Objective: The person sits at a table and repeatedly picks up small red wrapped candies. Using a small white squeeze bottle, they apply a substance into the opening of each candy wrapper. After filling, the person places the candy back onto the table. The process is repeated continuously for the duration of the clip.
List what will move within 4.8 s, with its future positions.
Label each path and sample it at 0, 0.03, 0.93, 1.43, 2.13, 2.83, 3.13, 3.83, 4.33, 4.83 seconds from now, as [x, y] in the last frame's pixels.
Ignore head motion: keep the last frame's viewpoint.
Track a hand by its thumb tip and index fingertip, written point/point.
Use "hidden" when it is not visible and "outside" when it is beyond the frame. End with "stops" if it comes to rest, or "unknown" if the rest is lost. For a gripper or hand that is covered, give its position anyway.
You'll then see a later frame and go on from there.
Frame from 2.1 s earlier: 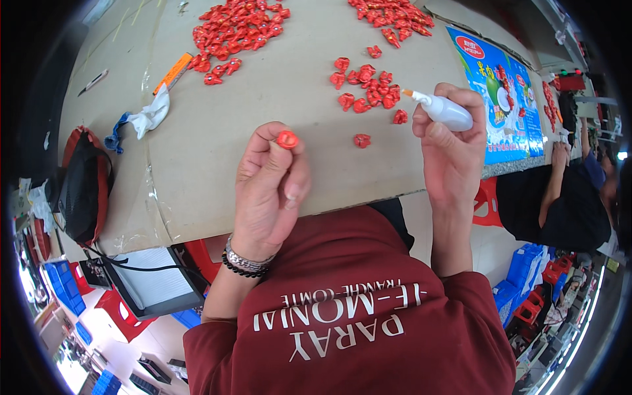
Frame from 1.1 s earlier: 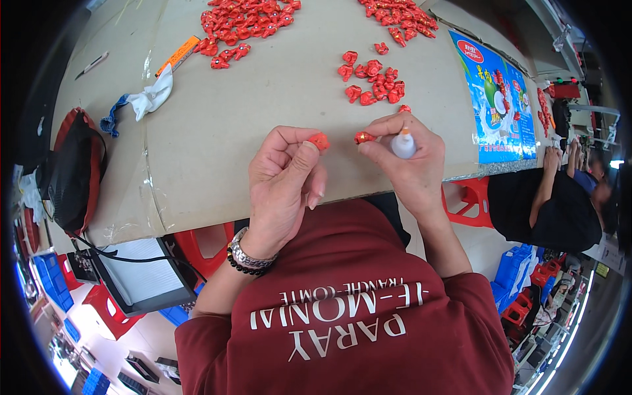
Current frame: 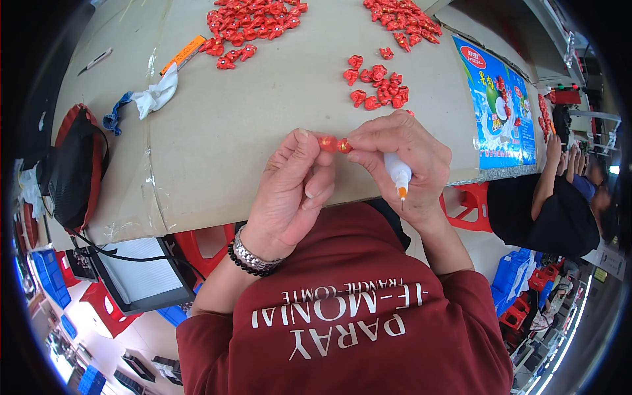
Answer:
white squeeze bottle: [397, 169] [397, 169] [395, 161] [388, 164] [386, 163] [394, 138] [412, 31] [421, 35] [413, 108] [406, 119]
red tapered candy piece: [327, 143] [327, 144] [338, 151] [338, 150] [340, 148] [344, 133] [365, 29] [364, 19] stops
red rounded candy piece: [344, 145] [343, 146] [345, 152] [344, 149] [346, 147] [351, 133] [374, 28] [374, 22] stops
handful of red candies: [236, 57] [236, 57] [236, 57] [236, 57] [236, 57] [236, 57] [236, 57] [234, 67] [233, 74] [318, 156]
left hand: [301, 131]/[323, 145] [301, 131]/[322, 146] [322, 142]/[318, 160] [324, 141]/[316, 158] [324, 137]/[318, 153] [331, 130]/[331, 144] [277, 93]/[248, 73] [274, 55]/[252, 45] [251, 71]/[244, 75] [297, 96]/[335, 137]
right hand: [352, 153]/[361, 140] [352, 153]/[361, 140] [349, 157]/[357, 145] [343, 158]/[355, 146] [344, 155]/[353, 143] [355, 135]/[358, 125] [383, 31]/[384, 28] [399, 32]/[399, 19] [381, 103]/[375, 89] [368, 119]/[362, 100]

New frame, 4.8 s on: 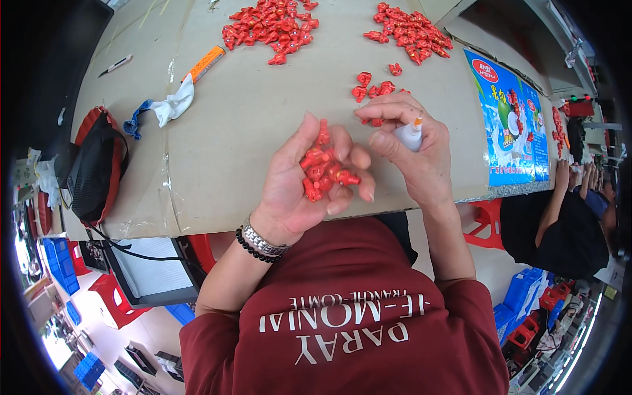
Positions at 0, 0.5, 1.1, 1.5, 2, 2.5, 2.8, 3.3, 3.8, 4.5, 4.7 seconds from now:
white squeeze bottle: [410, 136] [413, 147] [412, 155] [415, 143] [399, 154] [394, 154] [397, 153] [395, 151] [398, 152] [397, 155] [425, 147]
handful of red candies: [322, 172] [324, 184] [324, 186] [314, 192] [320, 187] [323, 189] [321, 189] [319, 189] [313, 192] [309, 191] [308, 191]
red tapered candy piece: hidden [358, 136] [340, 147] [333, 147] [326, 148] [329, 150] [328, 149] [328, 149] [324, 146] [320, 144] [320, 143]
left hand: [306, 113]/[339, 154] [317, 128]/[353, 151] [331, 138]/[346, 145] [321, 145]/[339, 147] [316, 140]/[335, 150] [316, 142]/[337, 147] [313, 141]/[337, 153] [316, 143]/[332, 152] [314, 145]/[323, 141] [313, 145]/[318, 135] [309, 144]/[315, 136]
right hand: [373, 136]/[367, 117] [367, 142]/[372, 129] [397, 163]/[399, 122] [409, 157]/[420, 131] [407, 160]/[413, 147] [406, 162]/[404, 151] [408, 161]/[407, 151] [403, 161]/[406, 148] [398, 164]/[409, 153] [394, 171]/[410, 156] [416, 158]/[440, 127]

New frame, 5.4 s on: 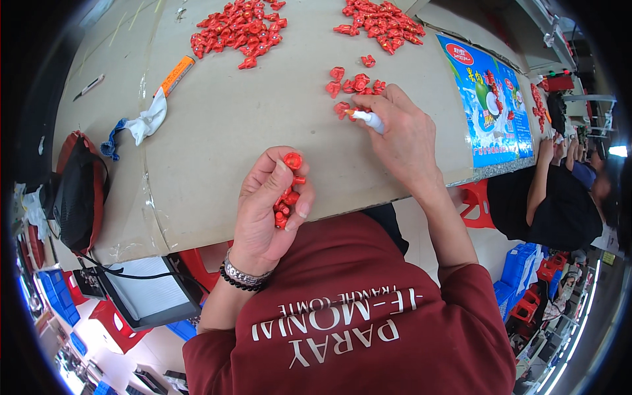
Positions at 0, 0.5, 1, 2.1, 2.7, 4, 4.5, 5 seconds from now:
white squeeze bottle: [372, 120] [397, 137] [391, 143] [384, 139] [372, 142] [371, 135] [366, 133] [370, 138]
handful of red candies: [286, 202] [294, 207] [292, 205] [287, 186] [287, 187] [290, 173] [292, 192] [302, 193]
red tapered candy piece: [292, 161] [306, 157] [302, 156] [322, 165] [321, 167] [319, 152] [307, 147] [313, 146]
red rounded candy piece: [354, 115] [356, 134] [345, 144] [338, 157] [334, 164] [329, 150] [320, 145] [322, 146]
left hand: [278, 160]/[294, 158] [294, 158]/[306, 156] [288, 158]/[301, 157] [312, 166]/[315, 170] [315, 169]/[313, 176] [316, 156]/[313, 160] [288, 140]/[292, 162] [296, 142]/[302, 159]
right hand: [369, 118]/[365, 107] [354, 144]/[357, 128] [351, 144]/[352, 136] [342, 154]/[348, 156] [332, 153]/[345, 161] [333, 145]/[341, 153] [324, 144]/[323, 131] [330, 141]/[328, 139]

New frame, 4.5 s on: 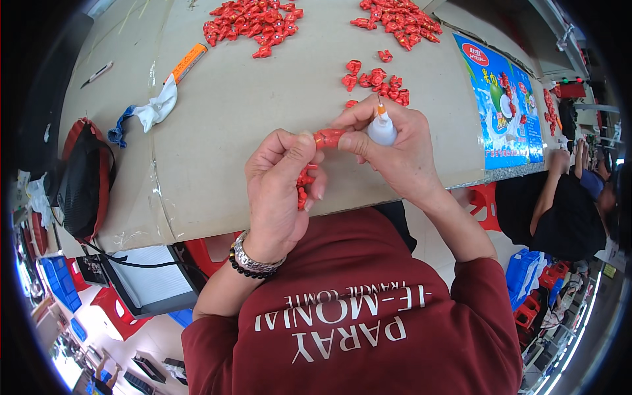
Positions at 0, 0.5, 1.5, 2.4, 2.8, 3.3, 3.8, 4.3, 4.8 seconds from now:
white squeeze bottle: [382, 128] [386, 133] [434, 39] [387, 145] [393, 134] [391, 153] [382, 159] [382, 156] [382, 154]
handful of red candies: [304, 185] [314, 186] [300, 177] [313, 195] [302, 193] stops
red rounded candy piece: [334, 138] [336, 138] [400, 34] hidden hidden hidden hidden hidden hidden
red tapered candy piece: hidden hidden [316, 138] [347, 147] [318, 147] [307, 146] [312, 149] stops
left hand: [303, 132]/[305, 155] [311, 134]/[316, 152] [293, 129]/[326, 111] [322, 145]/[343, 142] [306, 145]/[318, 137] [297, 146]/[316, 145] [297, 146]/[323, 146] [296, 149]/[319, 149] [300, 151]/[316, 151]
right hand: [339, 137]/[338, 124] [345, 135]/[343, 133] [400, 44]/[402, 35] [345, 160]/[341, 138] [382, 146]/[379, 110] [391, 167]/[400, 142] [382, 172]/[391, 148] unknown

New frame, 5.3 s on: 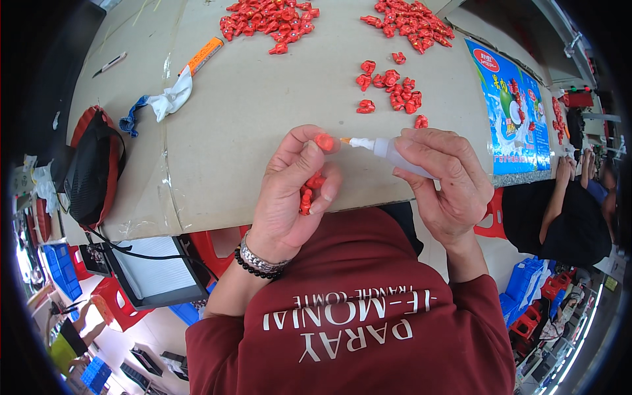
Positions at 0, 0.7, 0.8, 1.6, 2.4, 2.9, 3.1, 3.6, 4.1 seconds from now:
white squeeze bottle: [398, 152] [400, 158] [401, 157] [378, 105] [405, 130] [397, 138] [393, 141] [392, 143] [389, 134]
handful of red candies: [311, 192] [307, 191] [307, 191] [295, 197] [313, 203] [295, 175] [295, 174] [296, 174] [302, 177]
red tapered candy piece: [324, 141] [319, 138] [319, 138] [305, 154] [325, 147] [326, 149] [326, 148] [332, 154] [334, 157]
red rounded candy piece: [365, 107] [365, 107] [365, 107] [364, 106] [353, 140] [337, 144] [337, 147] [340, 156] [343, 157]
left hand: [311, 143]/[320, 136] [308, 142]/[311, 129] [308, 142]/[310, 129] [291, 154]/[305, 148] [313, 146]/[324, 144] [317, 153]/[320, 149] [318, 155]/[318, 152] [323, 157]/[322, 159] [331, 159]/[325, 162]
right hand: [397, 167]/[407, 146] [398, 172]/[410, 148] [402, 170]/[415, 145] [374, 107]/[375, 94] [361, 136]/[365, 125] [354, 140]/[356, 131] [352, 142]/[358, 137] [348, 157]/[356, 147] [348, 158]/[356, 151]

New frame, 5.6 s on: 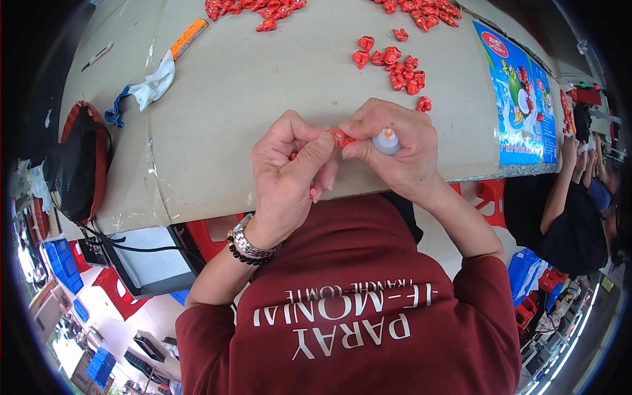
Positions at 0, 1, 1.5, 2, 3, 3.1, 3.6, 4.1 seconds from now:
white squeeze bottle: [386, 141] [383, 143] [449, 32] [454, 32] [451, 133] [457, 145] [422, 156] [413, 153]
handful of red candies: [295, 158] [295, 154] [293, 163] [301, 172] [310, 179] [312, 182] [317, 183] [318, 184]
red tapered candy piece: [337, 136] [333, 131] [406, 22] hidden hidden hidden hidden hidden
red rounded candy piece: [346, 139] [341, 134] [415, 22] [431, 23] hidden hidden hidden hidden
red tapered candy piece: hidden hidden hidden [309, 119] [330, 133] [332, 133] [336, 134] [336, 137]
left hand: [324, 134]/[320, 146] [324, 128]/[321, 136] [299, 107]/[320, 104] [287, 115]/[324, 105] [308, 119]/[329, 119] [310, 120]/[333, 125] [305, 119]/[343, 131] [306, 121]/[344, 137]
right hand: [343, 148]/[348, 130] [343, 143]/[350, 129] [418, 29]/[423, 25] [426, 33]/[433, 19] [444, 144]/[466, 117] [453, 159]/[472, 129] [407, 172]/[428, 149] [394, 173]/[421, 151]

